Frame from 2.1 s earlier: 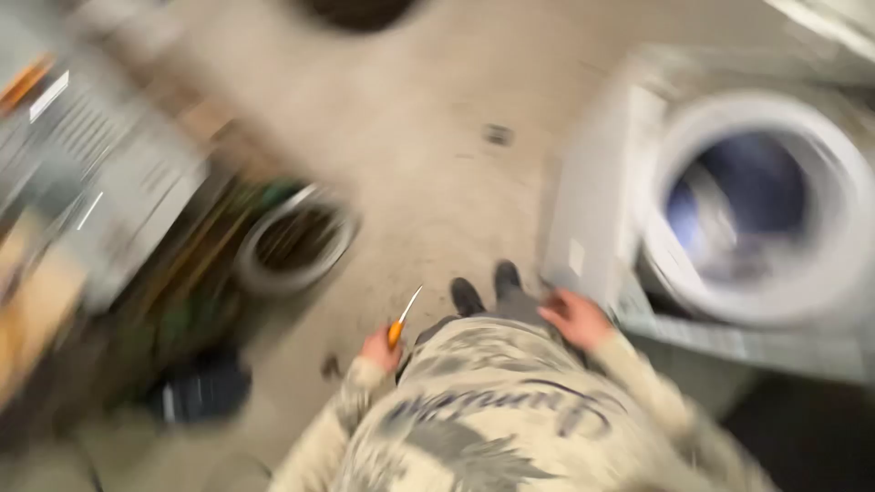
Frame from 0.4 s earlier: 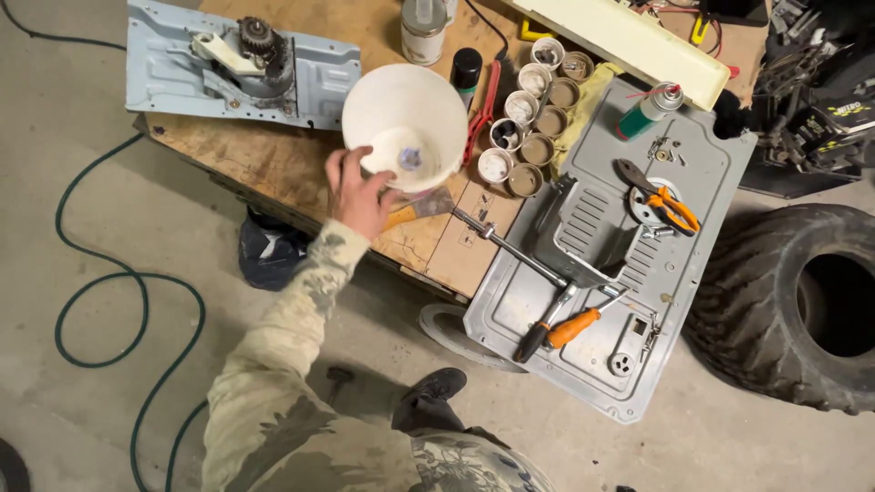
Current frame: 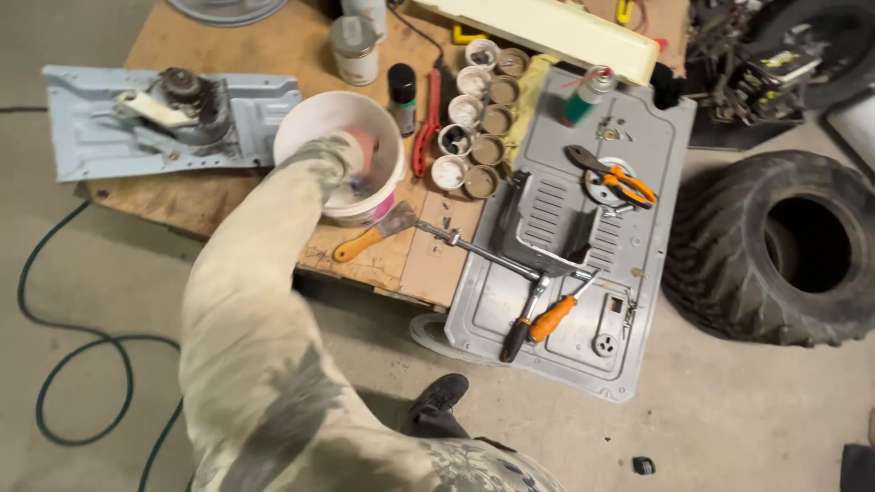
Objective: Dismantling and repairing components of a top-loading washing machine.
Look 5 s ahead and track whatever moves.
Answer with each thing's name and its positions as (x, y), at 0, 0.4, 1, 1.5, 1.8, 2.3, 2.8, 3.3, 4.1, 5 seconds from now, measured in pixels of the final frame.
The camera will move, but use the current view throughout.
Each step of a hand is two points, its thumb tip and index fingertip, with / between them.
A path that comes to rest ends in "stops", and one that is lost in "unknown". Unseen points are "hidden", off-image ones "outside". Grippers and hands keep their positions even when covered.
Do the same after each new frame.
small blue plastic cap: (357, 183) (465, 333) outside outside outside outside outside outside outside outside
left hand: (379, 154)/(370, 138) (356, 157)/(362, 127) outside outside outside outside outside outside outside outside

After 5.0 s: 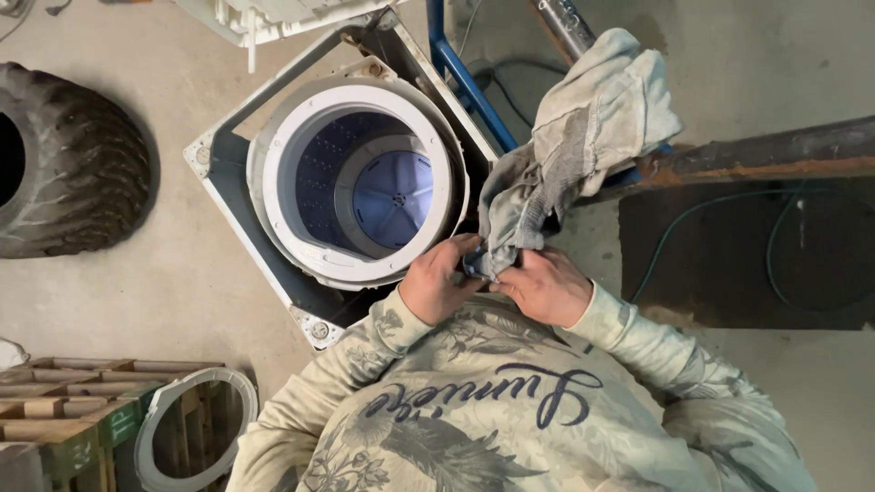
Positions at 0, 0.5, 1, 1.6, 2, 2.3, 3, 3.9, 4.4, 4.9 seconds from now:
small blue plastic cap: (474, 264) (480, 267) (480, 264) (480, 260) (483, 274) (491, 270) (491, 256) (485, 250) (481, 258) (483, 271)
dirty grey rag: (581, 144) (560, 134) (529, 135) (532, 139) (533, 139) (534, 138) (545, 132) (543, 123) (544, 128) (537, 138)
left hand: (478, 277)/(474, 236) (481, 284)/(478, 242) (480, 293)/(479, 248) (488, 288)/(474, 242) (485, 294)/(486, 244) (486, 279)/(497, 245) (483, 271)/(500, 234) (487, 268)/(483, 226) (471, 274)/(487, 237) (471, 287)/(491, 247)
right hand: (496, 291)/(495, 275) (495, 292)/(507, 280) (495, 291)/(503, 289) (553, 293)/(532, 268) (498, 299)/(490, 288) (502, 277)/(490, 260) (500, 274)/(495, 265) (503, 251)/(495, 255) (543, 257)/(531, 246) (510, 276)/(491, 263)

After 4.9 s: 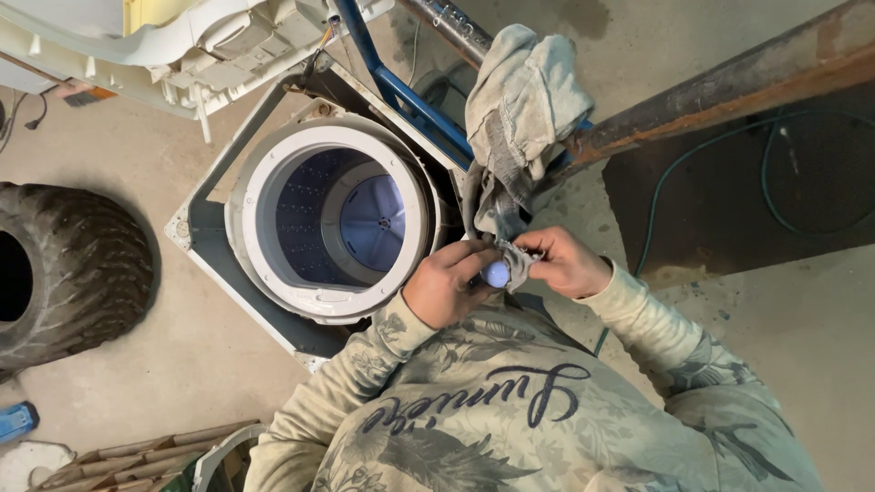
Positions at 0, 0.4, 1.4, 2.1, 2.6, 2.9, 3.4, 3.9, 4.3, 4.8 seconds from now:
dirty grey rag: (520, 134) (522, 129) (530, 125) (531, 119) (524, 117) (526, 117) (545, 116) (521, 110) stops
left hand: (488, 291)/(498, 249) (504, 289)/(511, 246) (509, 295)/(497, 249) (481, 273)/(491, 249) (501, 281)/(501, 240) (502, 280)/(498, 243) (485, 286)/(482, 240) (491, 286)/(490, 247) (485, 284)/(488, 247) (491, 289)/(500, 259)
right hand: (524, 271)/(503, 263) (532, 238)/(520, 242) (519, 256)/(520, 249) (527, 266)/(536, 237) (521, 252)/(528, 245) (517, 259)/(528, 245) (584, 216)/(571, 197) (508, 254)/(502, 240) (509, 256)/(495, 242) (507, 270)/(517, 260)

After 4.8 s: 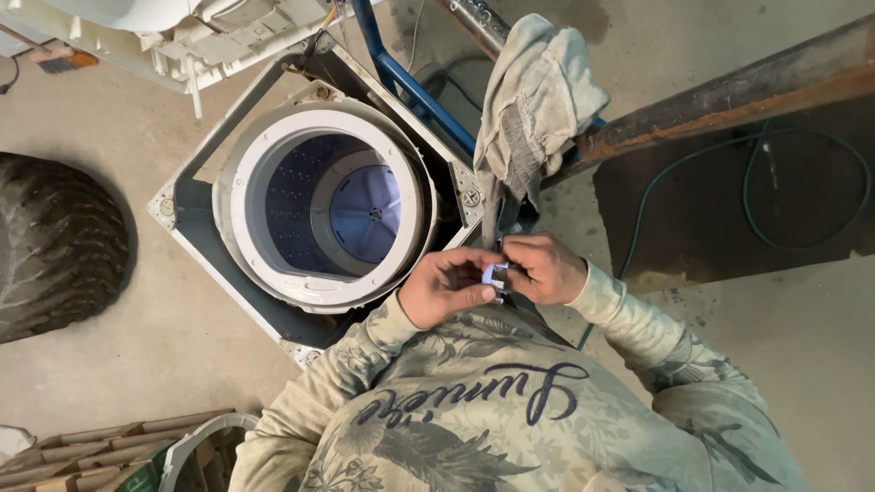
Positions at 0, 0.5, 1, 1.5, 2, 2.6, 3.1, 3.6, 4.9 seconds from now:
small blue plastic cap: (494, 277) (489, 260) (493, 268) (495, 267) (497, 266) (501, 264) (500, 269) (488, 265) outside
dirty grey rag: (533, 119) (538, 125) (547, 122) (540, 117) (542, 118) (554, 113) (559, 106) (568, 107) (578, 105)
left hand: (487, 292)/(497, 263) (496, 279)/(485, 237) (491, 290)/(491, 245) (493, 287)/(495, 245) (497, 290)/(495, 244) (514, 291)/(493, 247) (505, 287)/(501, 248) (489, 283)/(486, 246) (353, 324)/(362, 333)
right hand: (502, 274)/(513, 265) (511, 265)/(512, 255) (506, 272)/(511, 254) (508, 268)/(509, 249) (516, 274)/(518, 258) (529, 277)/(523, 261) (535, 258)/(530, 250) (533, 259)/(537, 252) outside

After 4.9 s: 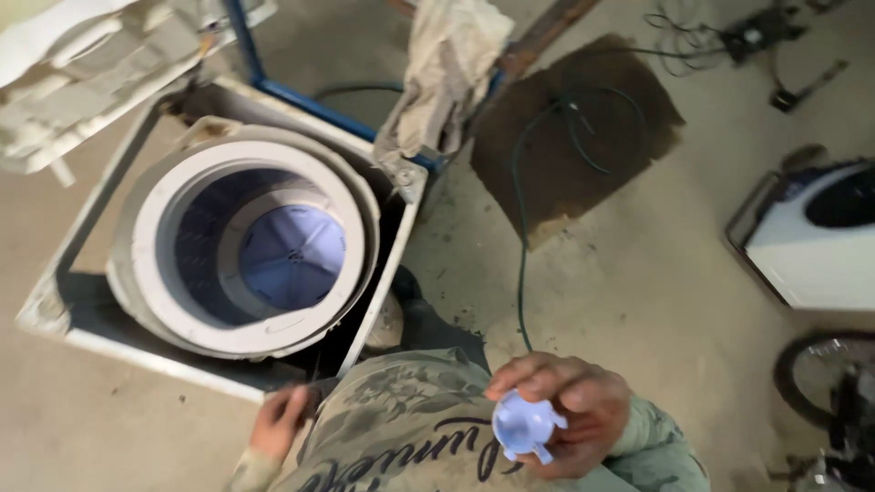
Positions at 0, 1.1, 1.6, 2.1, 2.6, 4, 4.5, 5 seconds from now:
small blue plastic cap: (525, 425) (282, 228) (333, 242) hidden hidden hidden hidden hidden
left hand: (303, 391)/(315, 399) (197, 315)/(132, 297) (192, 304)/(137, 289) (196, 303)/(145, 289) (198, 300)/(150, 286) (194, 302)/(150, 288) (196, 301)/(153, 287) (209, 296)/(167, 287)
right hand: (521, 458)/(570, 395) (286, 236)/(273, 221) (335, 251)/(326, 237) (320, 252)/(316, 235) (320, 253)/(313, 235) (320, 231)/(317, 231) (329, 240)/(324, 237) (362, 251)/(358, 249)

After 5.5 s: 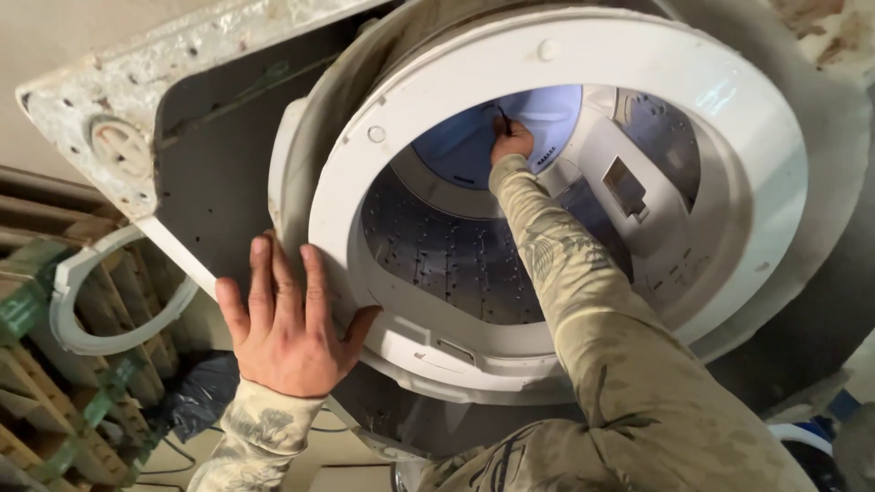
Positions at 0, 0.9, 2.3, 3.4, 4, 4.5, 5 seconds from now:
washing machine drum with white rim: (547, 202) (547, 202) (547, 202) (547, 202) (547, 202) (550, 200) (516, 194)
left hand: (374, 309)/(304, 246) (371, 307)/(301, 241) (366, 304)/(301, 241) (348, 281)/(296, 233) (355, 313)/(287, 243) (369, 304)/(292, 234) (386, 308)/(289, 224)
right hand: (498, 118)/(498, 122) (503, 122)/(504, 112) (483, 109)/(491, 107) (465, 98)/(475, 77) (495, 122)/(493, 99) (492, 136)/(494, 114) (470, 129)/(472, 107)

